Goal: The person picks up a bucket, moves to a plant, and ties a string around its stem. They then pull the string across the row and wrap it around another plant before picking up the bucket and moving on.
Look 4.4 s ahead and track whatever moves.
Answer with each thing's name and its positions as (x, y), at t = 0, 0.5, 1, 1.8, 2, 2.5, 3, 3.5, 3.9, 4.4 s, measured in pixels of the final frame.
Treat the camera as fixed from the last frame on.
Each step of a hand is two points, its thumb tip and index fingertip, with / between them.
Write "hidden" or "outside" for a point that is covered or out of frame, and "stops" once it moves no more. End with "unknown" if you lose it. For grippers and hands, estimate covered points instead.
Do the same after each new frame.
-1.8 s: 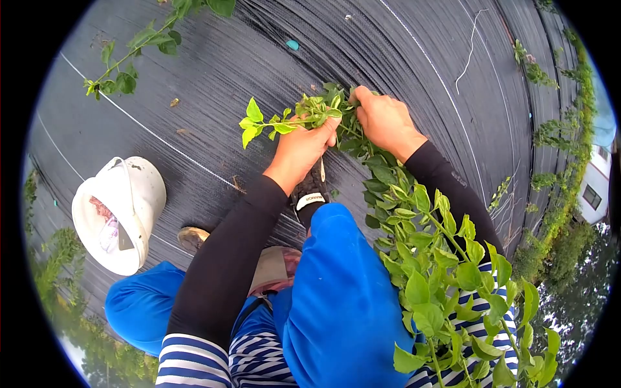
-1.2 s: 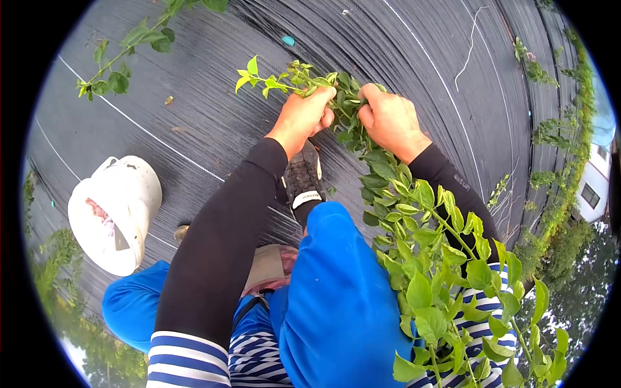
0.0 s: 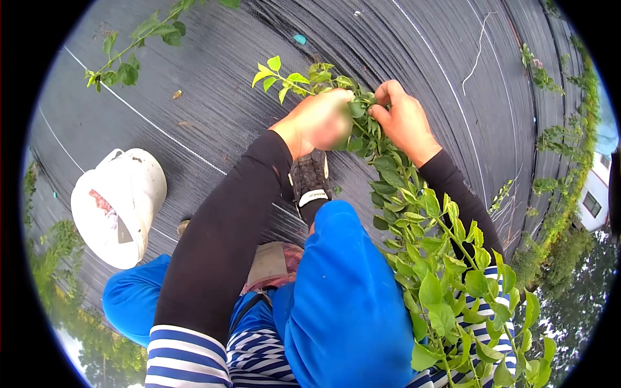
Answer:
left hand: (348, 93)/(351, 105) (348, 98)/(350, 109) (370, 103)/(362, 122) (366, 106)/(355, 121) (365, 106)/(354, 121) (363, 105)/(352, 122) (364, 104)/(352, 118) (359, 105)/(348, 123) (364, 102)/(354, 116) (362, 109)/(351, 115)
right hand: (378, 109)/(380, 97) (394, 132)/(389, 128) (388, 129)/(389, 124) (387, 135)/(388, 125) (387, 134)/(388, 125) (387, 135)/(381, 130) (386, 136)/(380, 126) (389, 141)/(383, 132) (398, 138)/(399, 132) (415, 115)/(414, 114)

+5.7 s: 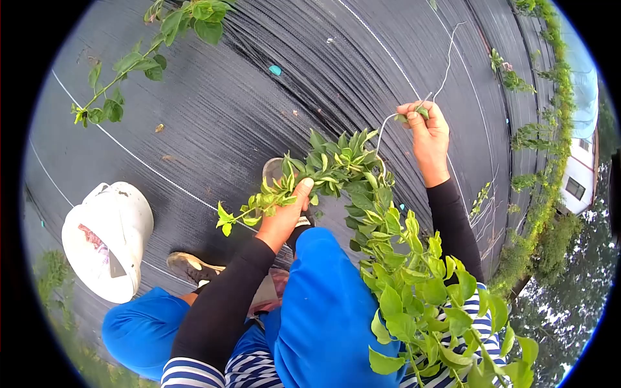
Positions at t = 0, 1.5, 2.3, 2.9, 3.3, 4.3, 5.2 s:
stiff white wire: (385, 124) hidden hidden hidden hidden (450, 217) (421, 207)
left hand: (309, 182)/(306, 192) (352, 206)/(362, 171) (342, 238)/(336, 220) (342, 248)/(355, 239) (395, 271)/(397, 253) (358, 255)/(374, 241) (386, 295)/(390, 274)
right hand: (409, 112)/(407, 109) (392, 289)/(389, 265) (387, 246)/(376, 231) (381, 235)/(375, 218) (362, 232)/(365, 225) (458, 211)/(445, 213) (423, 217)/(424, 214)

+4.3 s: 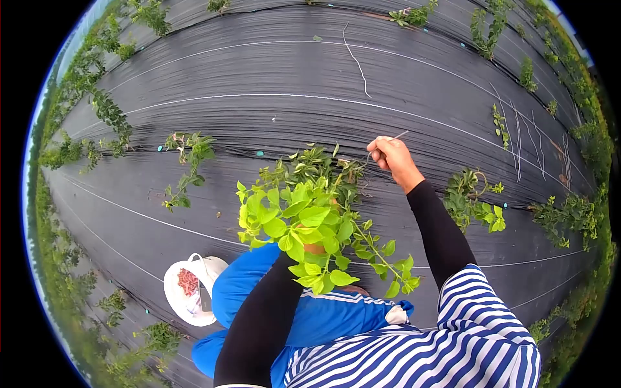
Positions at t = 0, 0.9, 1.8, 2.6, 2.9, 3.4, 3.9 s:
stiff white wire: (378, 148) (346, 159) hidden (288, 257) (219, 292) (198, 311) (199, 360)
left hand: (311, 209)/(327, 199) (353, 231)/(353, 215) (346, 233)/(348, 227) (162, 350)/(170, 342) (165, 295)/(175, 289) (137, 288)/(144, 287) (131, 350)/(135, 350)
right hand: (378, 139)/(371, 149) (354, 164)/(355, 162) (359, 254)/(363, 252) (344, 275)/(344, 271) (315, 290)/(310, 287) (290, 328)/(286, 321) (309, 356)/(317, 353)

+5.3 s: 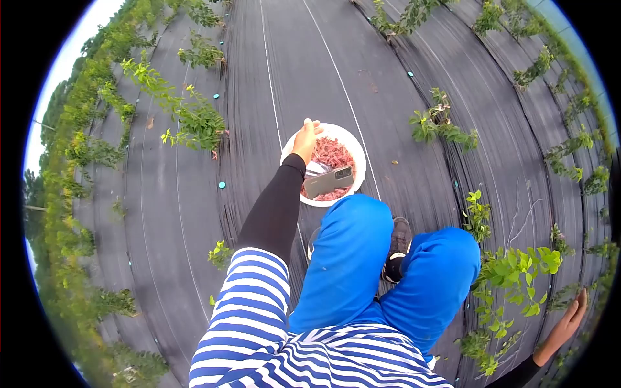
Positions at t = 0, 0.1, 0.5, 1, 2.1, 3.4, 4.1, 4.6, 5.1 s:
white plastic bucket: (325, 165) (323, 165) (278, 211) (242, 329) (302, 100) (309, 70) stops
left hand: (308, 119)/(319, 123) (312, 120)/(319, 121) (304, 168)/(298, 159) (241, 231)/(233, 224) (239, 146)/(242, 147) (234, 145)/(235, 147) (229, 132)/(227, 132) (220, 165)/(223, 163) (211, 160)/(210, 163)
right hand: (577, 303)/(585, 290) (577, 304)/(585, 291) (540, 282)/(549, 250) outside (332, 115)/(327, 123) (347, 51)/(349, 57) (377, 45)/(382, 51) (337, 49)/(340, 51) (345, 48)/(349, 50)

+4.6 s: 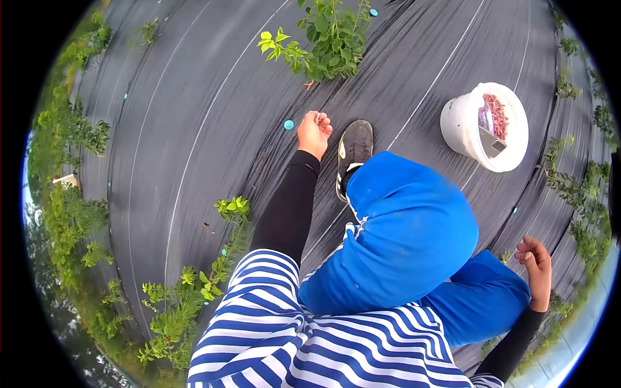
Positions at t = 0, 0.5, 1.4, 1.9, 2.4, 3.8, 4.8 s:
small pink twist tie: (310, 85) (309, 85) (302, 85) (291, 90) (306, 91) (371, 66) (366, 65)
left hand: (313, 111)/(318, 113) (305, 84)/(300, 84) (303, 84)/(298, 84) (288, 92)/(286, 93) (310, 92)/(301, 90) (290, 78)/(286, 81) (356, 64)/(355, 62)
right hand: (528, 251)/(526, 239) (530, 238)/(528, 229) (525, 219)/(523, 213) (526, 218)/(525, 213) (526, 222)/(525, 215) (375, 68)/(372, 72) (370, 66)/(363, 69)

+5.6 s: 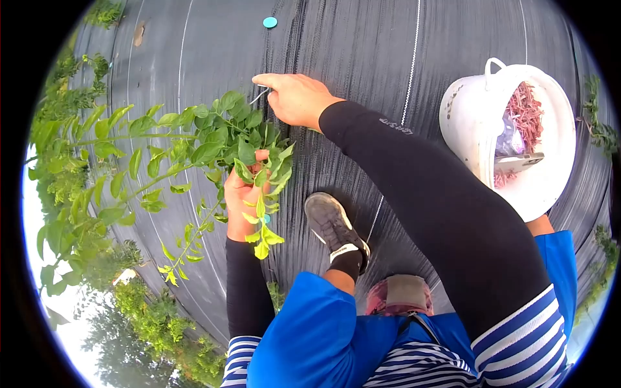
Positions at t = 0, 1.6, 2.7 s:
stiff white wire: (259, 96) (336, 179) (291, 127)
left hand: (266, 168)/(261, 152) (306, 170)/(309, 174) (241, 152)/(242, 159)
right hand: (276, 94)/(262, 81) (373, 216)/(388, 227) (364, 83)/(380, 76)

